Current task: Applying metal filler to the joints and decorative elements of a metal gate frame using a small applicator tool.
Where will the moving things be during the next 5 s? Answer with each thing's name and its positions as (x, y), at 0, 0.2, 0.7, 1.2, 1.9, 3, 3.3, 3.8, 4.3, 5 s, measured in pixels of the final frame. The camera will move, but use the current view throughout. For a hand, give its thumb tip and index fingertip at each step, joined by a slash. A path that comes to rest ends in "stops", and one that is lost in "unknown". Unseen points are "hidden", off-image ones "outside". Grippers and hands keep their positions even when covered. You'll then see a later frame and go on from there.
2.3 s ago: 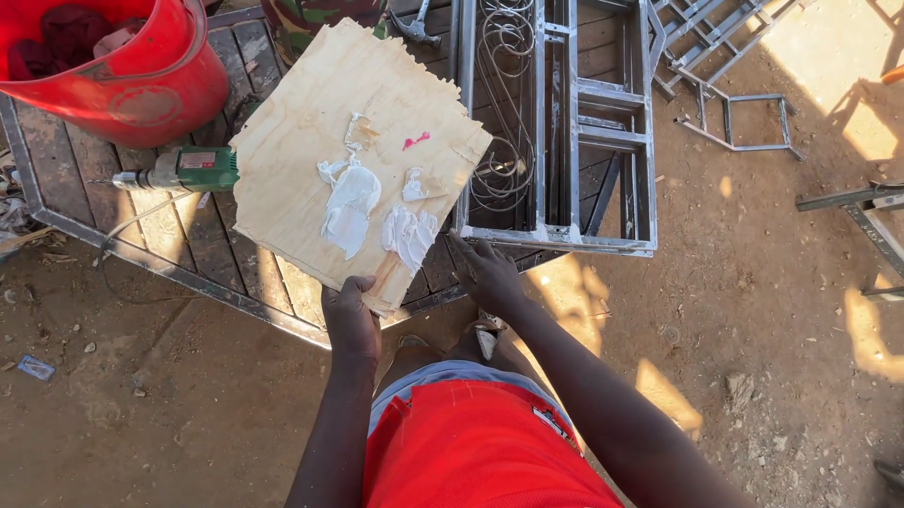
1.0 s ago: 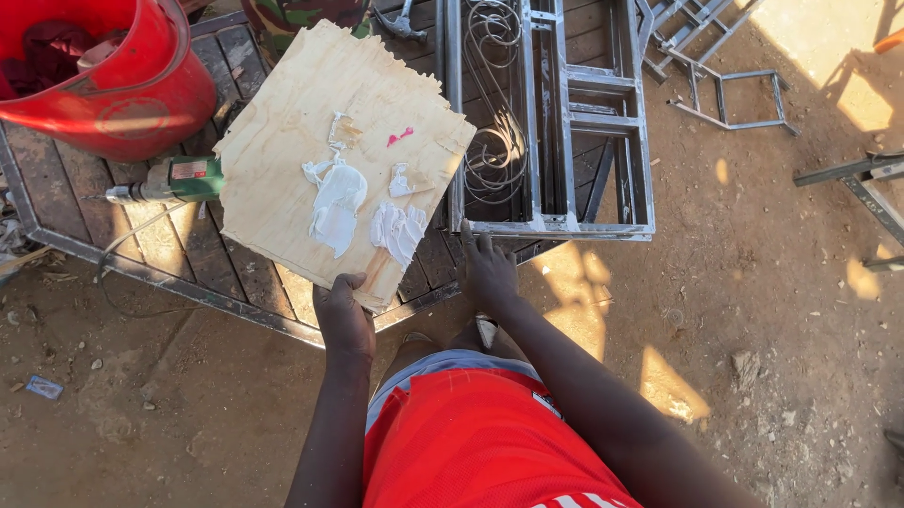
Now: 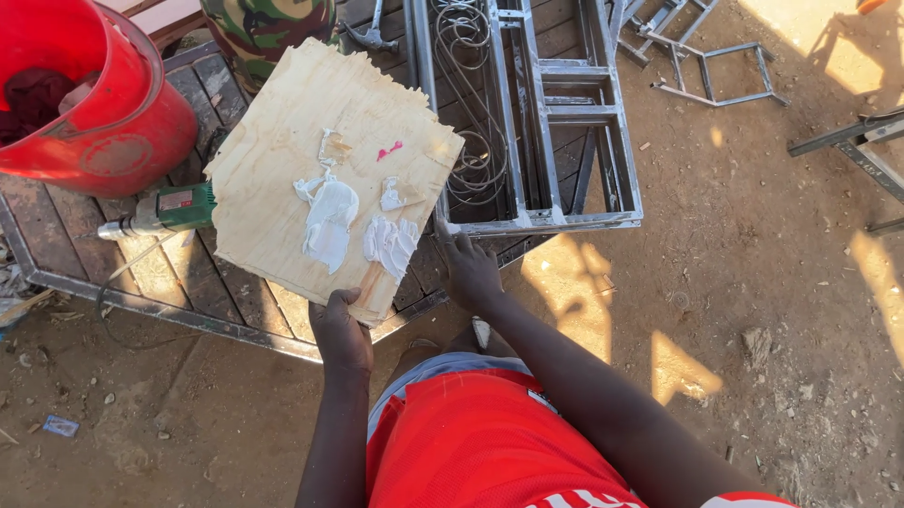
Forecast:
plywood board with white filler: (333, 179) (335, 181) (412, 173) (482, 146) (579, 117) (560, 131) (515, 183) (469, 24) (451, 38) (530, 59)
left hand: (355, 289)/(320, 262) (356, 289)/(322, 263) (408, 269)/(388, 243) (486, 245)/(454, 227) (594, 201)/(552, 189) (576, 189)/(552, 176) (539, 245)/(510, 233) (494, 92)/(479, 88) (508, 86)/(486, 93) (589, 72)/(564, 89)
right hand: (442, 269)/(436, 224) (433, 284)/(422, 259) (500, 250)/(475, 211) (556, 251)/(547, 197) (658, 232)/(643, 207) (692, 202)/(674, 195) (671, 222)/(653, 212) (625, 98)/(609, 94) (588, 23)/(562, 21) (565, 32)/(540, 36)

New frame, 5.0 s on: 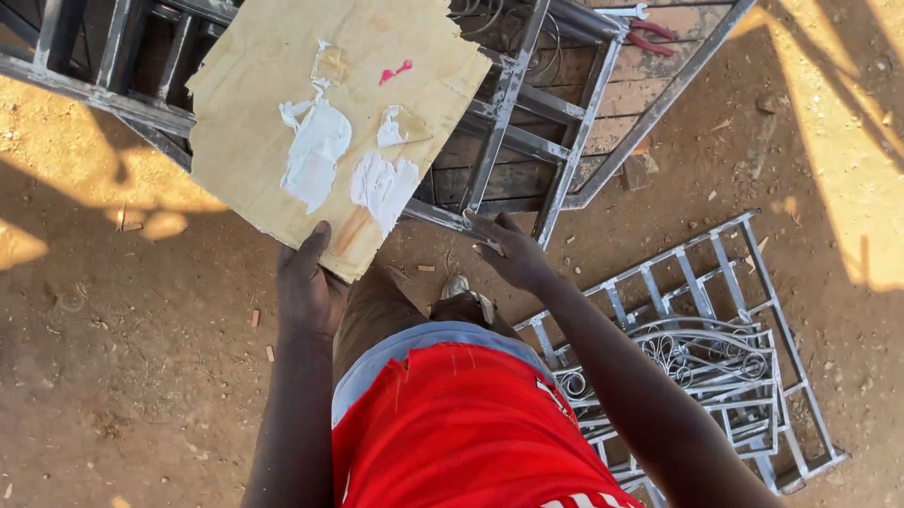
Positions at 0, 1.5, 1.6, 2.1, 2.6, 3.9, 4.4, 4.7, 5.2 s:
plywood board with white filler: (335, 120) (344, 117) (345, 116) (352, 112) (350, 91) (354, 52) (329, 67) (337, 52) (337, 48)
left hand: (322, 221)/(313, 194) (333, 214)/(317, 188) (332, 212)/(317, 186) (339, 208)/(323, 182) (337, 187)/(326, 167) (347, 151)/(333, 134) (345, 164)/(325, 149) (351, 152)/(332, 136) (349, 148)/(328, 133)
right hand: (477, 248)/(470, 213) (479, 256)/(466, 224) (476, 262)/(465, 234) (470, 249)/(457, 218) (480, 241)/(470, 214) (530, 120)/(515, 97) (507, 128)/(501, 91) (514, 123)/(499, 115) (513, 125)/(497, 101)

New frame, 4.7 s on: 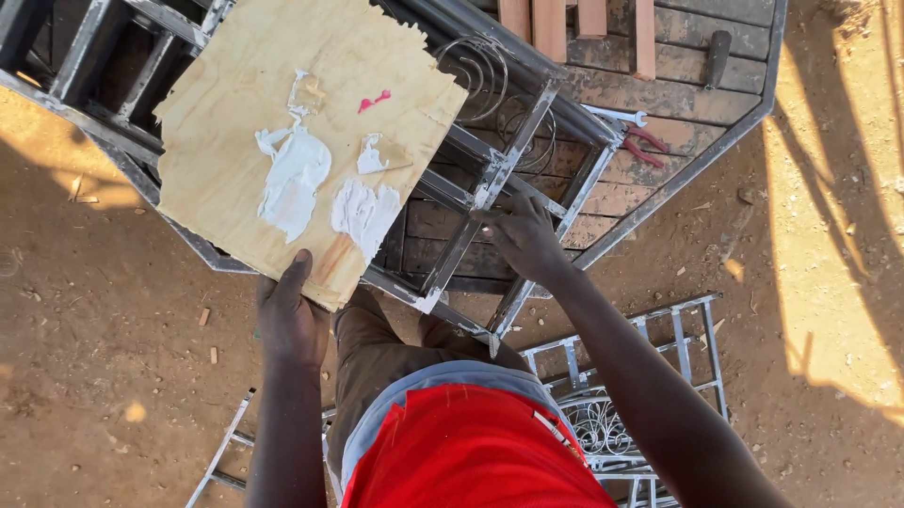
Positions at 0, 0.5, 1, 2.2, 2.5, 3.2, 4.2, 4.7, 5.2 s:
plywood board with white filler: (308, 144) (309, 137) (307, 130) (371, 99) (365, 86) (363, 90) (351, 88) (339, 90) (332, 104)
left hand: (302, 253)/(289, 223) (303, 246)/(286, 216) (304, 242)/(287, 214) (367, 209)/(362, 194) (372, 197)/(366, 183) (368, 197)/(361, 185) (355, 183)/(346, 166) (343, 196)/(334, 184) (335, 213)/(325, 198)
right hand: (488, 225)/(475, 210) (486, 225)/(476, 196) (491, 232)/(481, 208) (455, 226)/(420, 198) (496, 209)/(484, 169) (495, 175)/(492, 164) (478, 197)/(494, 157) (505, 174)/(505, 137) (511, 193)/(497, 172)

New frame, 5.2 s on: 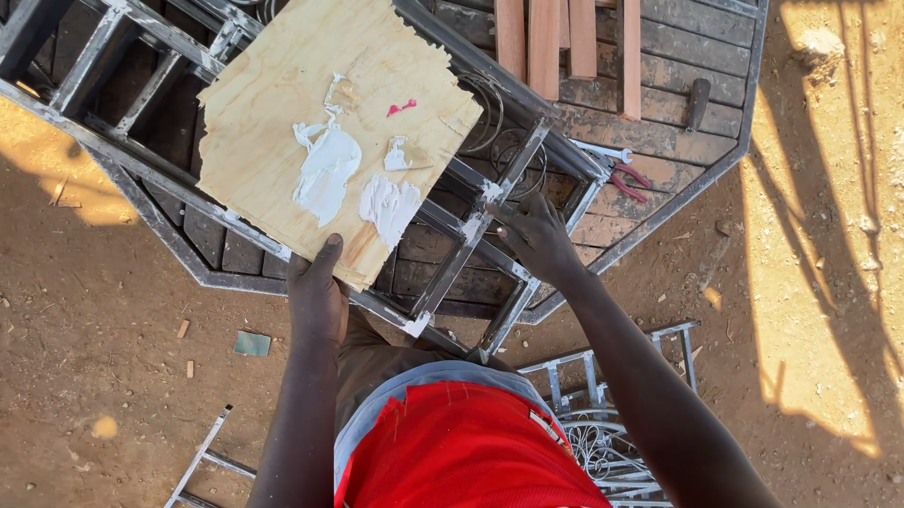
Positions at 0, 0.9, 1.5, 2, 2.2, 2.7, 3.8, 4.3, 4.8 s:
plywood board with white filler: (336, 135) (342, 131) (347, 136) (342, 136) (339, 137) (329, 142) (338, 141) (375, 135) (380, 131)
left hand: (333, 239)/(323, 224) (333, 243)/(322, 225) (338, 244)/(326, 224) (336, 239)/(325, 220) (334, 239)/(324, 220) (329, 237)/(325, 227) (334, 242)/(322, 223) (365, 234)/(363, 225) (373, 218)/(370, 206)
right hand: (503, 224)/(491, 203) (517, 212)/(507, 207) (514, 225)/(495, 204) (522, 207)/(515, 190) (510, 206)/(494, 179) (526, 217)/(506, 199) (513, 222)/(487, 190) (465, 221)/(430, 187) (457, 242)/(424, 236)

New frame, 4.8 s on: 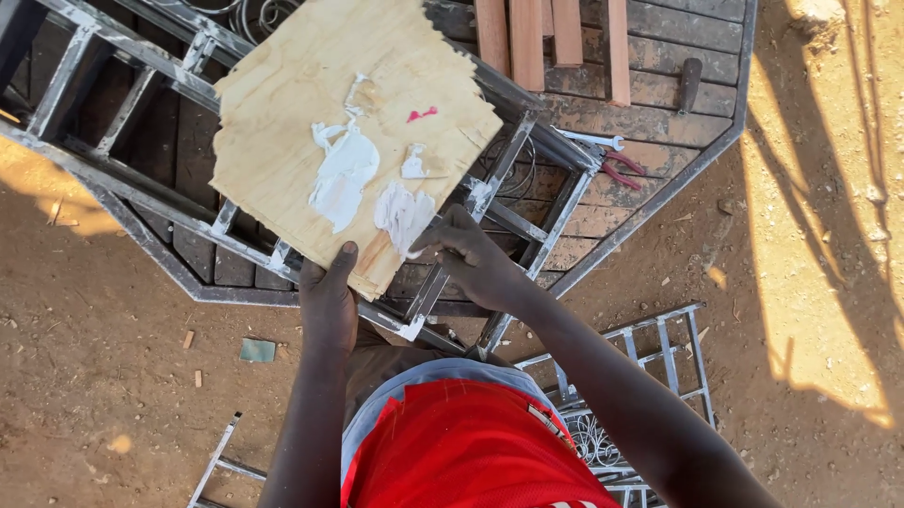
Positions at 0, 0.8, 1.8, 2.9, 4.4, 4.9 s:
plywood board with white filler: (353, 140) (312, 160) (290, 155) (290, 163) stops
left hand: (353, 229)/(349, 216) (315, 252)/(302, 233) (298, 248)/(282, 229) (302, 258)/(274, 233) (301, 270)/(284, 245) (305, 274)/(300, 252)
right hand: (442, 247)/(408, 243) (558, 150)/(535, 115) (555, 136)/(529, 97) (571, 131)/(543, 85) (556, 112)/(521, 102) (554, 166)/(544, 142)

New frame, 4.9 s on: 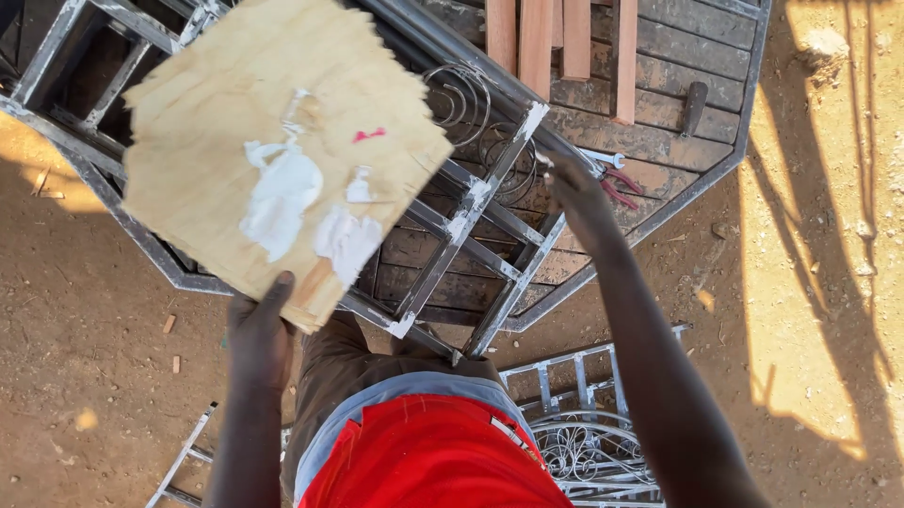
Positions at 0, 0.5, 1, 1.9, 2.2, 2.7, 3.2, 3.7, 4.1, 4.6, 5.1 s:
plywood board with white filler: (285, 159) (561, 242) (623, 235) (602, 181) stops
left hand: (287, 271)/(285, 248) (516, 315)/(511, 313) (586, 293)/(574, 287) (354, 316)/(364, 317) (346, 305)/(357, 310) (341, 306)/(354, 311) (339, 315)/(352, 320) (326, 319)/(346, 324) (317, 316)/(337, 322) (272, 237)/(284, 235) (225, 2)/outside
right hand: (552, 180)/(544, 155) (668, 299)/(627, 262) (721, 285)/(690, 271) (487, 264)/(481, 225) (472, 256)/(471, 211) (474, 271)/(471, 237) (465, 267)/(468, 233) (469, 255)/(470, 219) (481, 264)/(461, 252) (470, 271)/(486, 243) (462, 262)/(503, 247)

